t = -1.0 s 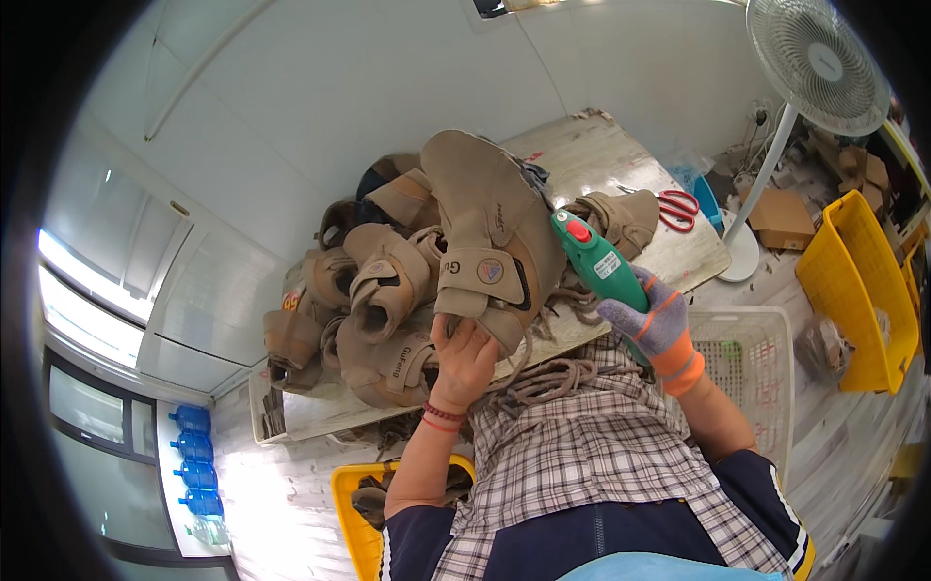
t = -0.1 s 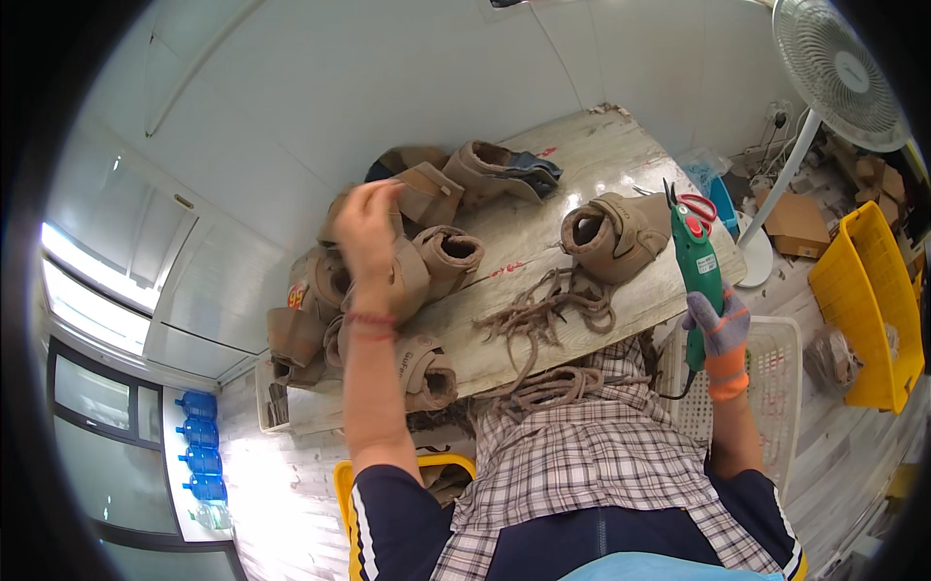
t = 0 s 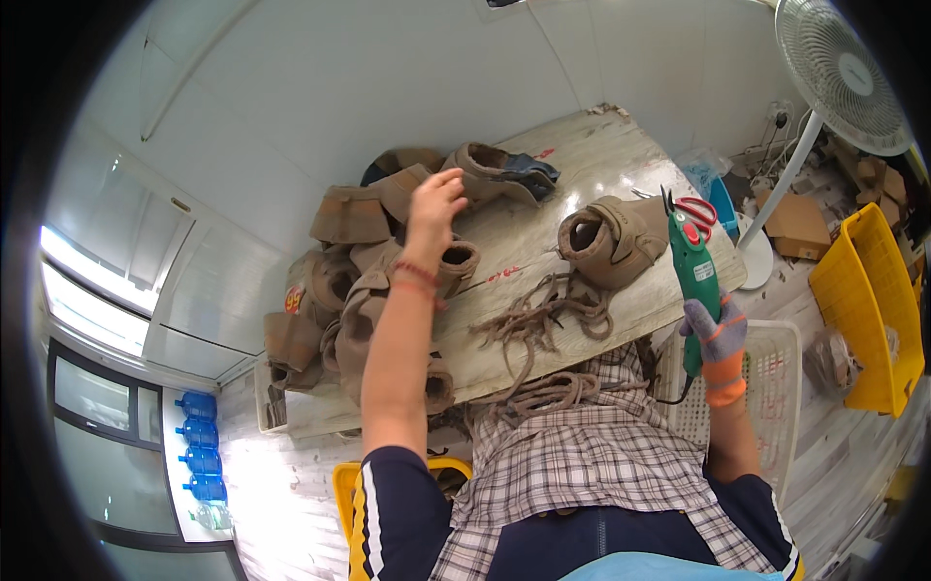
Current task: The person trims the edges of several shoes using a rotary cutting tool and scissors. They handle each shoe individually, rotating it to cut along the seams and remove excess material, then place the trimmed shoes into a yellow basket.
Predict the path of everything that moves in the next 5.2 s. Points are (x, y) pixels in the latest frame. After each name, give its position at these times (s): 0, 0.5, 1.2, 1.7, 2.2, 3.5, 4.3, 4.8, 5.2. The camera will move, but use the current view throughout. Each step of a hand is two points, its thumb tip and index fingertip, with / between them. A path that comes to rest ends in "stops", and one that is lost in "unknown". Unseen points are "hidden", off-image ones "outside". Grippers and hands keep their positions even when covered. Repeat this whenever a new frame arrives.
green electric cutter: (694, 269) (711, 289) (711, 295) (706, 273) (659, 295) (586, 320) (597, 268) (638, 204) (677, 237)
tan shoe upper with strap: (492, 180) (492, 180) (517, 166) (500, 151) (450, 278) (428, 293) (459, 258) (490, 255) (464, 199)
tan fur-lined shoe upper: (506, 164) (506, 164) (552, 142) (523, 108) (481, 255) (442, 256) (469, 163) (526, 173) (523, 171)
left hand: (455, 176)/(454, 170) (465, 170)/(468, 185) (469, 155)/(481, 162) (465, 158)/(475, 148) (368, 263)/(394, 240) (405, 324)/(400, 283) (480, 356)/(496, 330) (479, 336)/(488, 311) (473, 230)/(462, 216)
right hand: (689, 305)/(695, 287) (699, 319)/(709, 303) (702, 326)/(710, 306) (695, 309)/(715, 276) (672, 324)/(697, 277) (586, 369)/(605, 294) (590, 316)/(605, 266) (631, 233)/(632, 228) (671, 262)/(673, 256)

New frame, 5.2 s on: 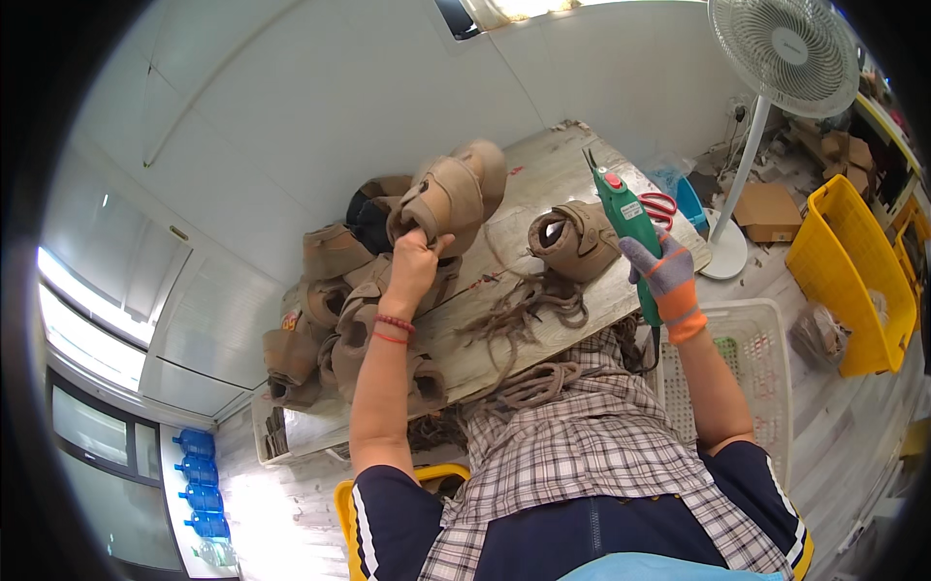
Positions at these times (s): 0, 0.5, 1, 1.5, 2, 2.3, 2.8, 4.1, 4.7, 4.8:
green electric cutter: (628, 218) (575, 273) (585, 285) (575, 286) (551, 280) (556, 266) (582, 254) (635, 228) (632, 247) (632, 247)
tan shoe upper with strap: (441, 208) (419, 250) (434, 257) (430, 246) (453, 242) (460, 230) (486, 235) (477, 219) (480, 209) (485, 214)
tan fur-lined shoe upper: (483, 171) (539, 161) stops
bunch of brown trimmed strips: (527, 309) (527, 309) (527, 309) (527, 309) (527, 309) (527, 309) (527, 309) (527, 309) (497, 317) (496, 317)
left hand: (451, 236)/(441, 225) (348, 241)/(366, 226) (372, 245)/(389, 234) (391, 258)/(401, 234) (451, 281)/(438, 249) (479, 304)/(476, 283) (491, 332)/(510, 308) (473, 257)/(460, 232) (482, 237)/(462, 223) (481, 235)/(462, 225)
right hand: (624, 240)/(629, 237) (585, 302)/(598, 248) (597, 312)/(605, 261) (578, 326)/(591, 268) (554, 325)/(567, 265) (558, 309)/(568, 256) (581, 288)/(588, 259) (629, 243)/(647, 222) (533, 343)/(536, 308) (530, 346)/(529, 313)

